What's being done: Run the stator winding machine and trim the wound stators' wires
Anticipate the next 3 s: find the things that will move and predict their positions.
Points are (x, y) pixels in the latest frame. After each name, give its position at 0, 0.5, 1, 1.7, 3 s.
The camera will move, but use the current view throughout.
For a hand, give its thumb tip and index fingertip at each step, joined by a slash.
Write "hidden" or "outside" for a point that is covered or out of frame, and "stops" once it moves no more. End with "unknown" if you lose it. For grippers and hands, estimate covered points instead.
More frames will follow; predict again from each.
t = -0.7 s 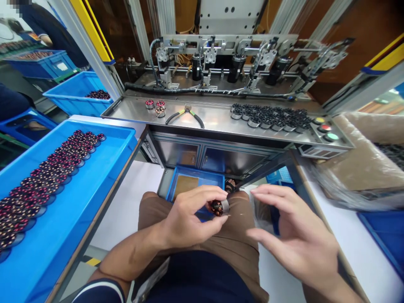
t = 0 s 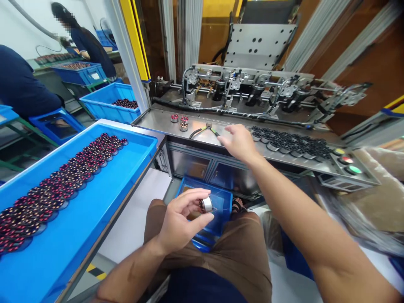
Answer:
copper-wound stator: (206, 205) (187, 207) (217, 210) (221, 205) (217, 202)
green and black wire cutters: (208, 130) (225, 116) (231, 162) (242, 246) (232, 235)
left hand: (211, 217)/(209, 198) (190, 209)/(192, 201) (224, 217)/(222, 199) (227, 216)/(226, 196) (217, 208)/(220, 197)
right hand: (220, 139)/(225, 132) (242, 119)/(242, 120) unknown

